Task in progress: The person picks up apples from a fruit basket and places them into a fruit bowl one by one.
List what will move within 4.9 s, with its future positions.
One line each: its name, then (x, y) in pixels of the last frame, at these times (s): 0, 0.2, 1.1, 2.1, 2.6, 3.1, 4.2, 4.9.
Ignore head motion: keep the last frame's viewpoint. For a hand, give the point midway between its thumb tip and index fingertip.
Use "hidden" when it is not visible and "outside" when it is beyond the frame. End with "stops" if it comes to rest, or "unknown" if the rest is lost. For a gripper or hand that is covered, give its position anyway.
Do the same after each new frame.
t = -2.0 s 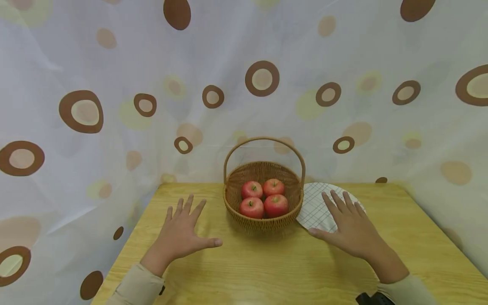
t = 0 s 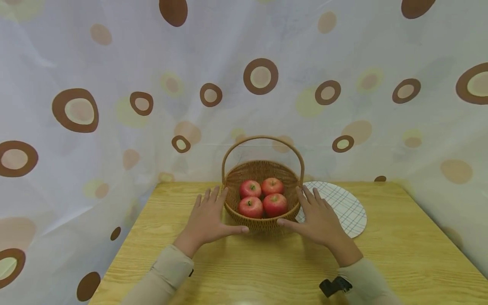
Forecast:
wicker basket with handle: (262, 196) (262, 196) (262, 196) (262, 196) (262, 196) (263, 196) (261, 200) (257, 210)
red apple: (275, 205) (275, 205) (275, 205) (275, 205) (275, 206) (275, 207) (275, 211) (271, 221)
left hand: (243, 204) (244, 203) (245, 200) (245, 199) (246, 200) (246, 201) (245, 208) (239, 219)
right hand: (292, 201) (292, 200) (290, 199) (290, 201) (290, 201) (290, 202) (290, 208) (288, 219)

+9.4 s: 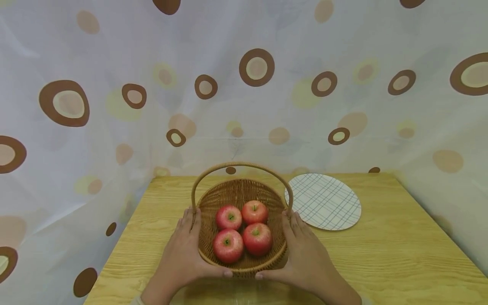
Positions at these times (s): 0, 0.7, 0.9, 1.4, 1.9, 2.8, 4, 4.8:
left hand: (220, 234) (224, 240) (232, 243) (251, 250) (283, 263) (332, 274) (339, 250) (338, 236)
right hand: (275, 237) (279, 237) (280, 237) (288, 236) (298, 236) (325, 225) (333, 220) (333, 218)

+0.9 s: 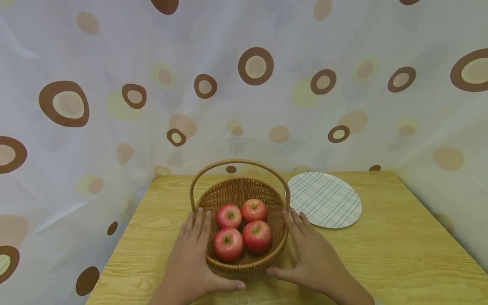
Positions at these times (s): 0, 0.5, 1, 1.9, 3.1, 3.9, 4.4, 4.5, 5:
left hand: (231, 241) (250, 248) (283, 261) (332, 271) (339, 248) (338, 234) (337, 228) (336, 226) (328, 215)
right hand: (280, 235) (288, 234) (297, 234) (325, 223) (333, 218) (333, 216) stops

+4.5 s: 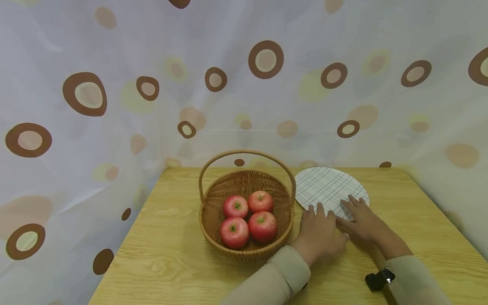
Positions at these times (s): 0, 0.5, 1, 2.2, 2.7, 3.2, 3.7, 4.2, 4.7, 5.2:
white grid-patterned plate: (331, 194) (331, 194) (331, 194) (332, 198) (332, 200) (333, 206) (333, 210) (334, 217) (336, 223) (337, 231)
left hand: (341, 221) (334, 210) (331, 207) (335, 211) (335, 214) (336, 220) (335, 225) unknown
right hand: (339, 208) (339, 208) (336, 208) (339, 214) (338, 216) (338, 221) (338, 226) (339, 234) (340, 241) (341, 250)

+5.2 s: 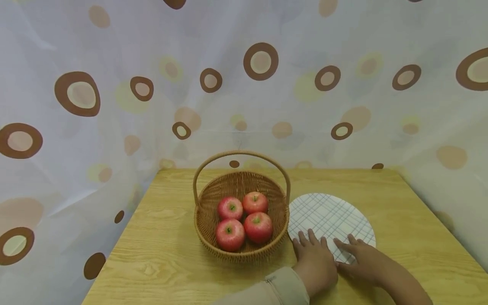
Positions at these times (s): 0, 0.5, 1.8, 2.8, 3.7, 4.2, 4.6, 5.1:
left hand: (333, 247) (333, 250) (323, 238) (242, 214) (224, 220) (225, 224) stops
right hand: (336, 248) (336, 250) (321, 225) (282, 223) (261, 220) stops

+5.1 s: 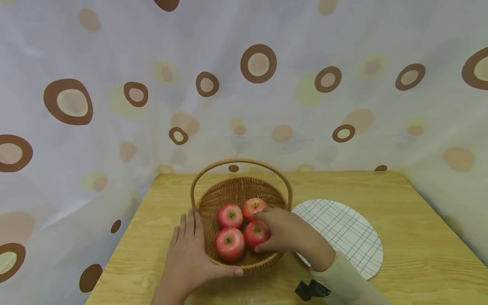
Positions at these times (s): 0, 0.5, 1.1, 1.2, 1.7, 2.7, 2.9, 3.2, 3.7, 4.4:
red apple: (258, 236) (258, 237) (258, 236) (258, 235) (255, 224) (276, 216) (283, 215) (290, 214) (303, 213) (321, 209)
right hand: (259, 230) (260, 236) (261, 235) (260, 233) (256, 222) (277, 215) (284, 215) (292, 213) (305, 212) (322, 207)

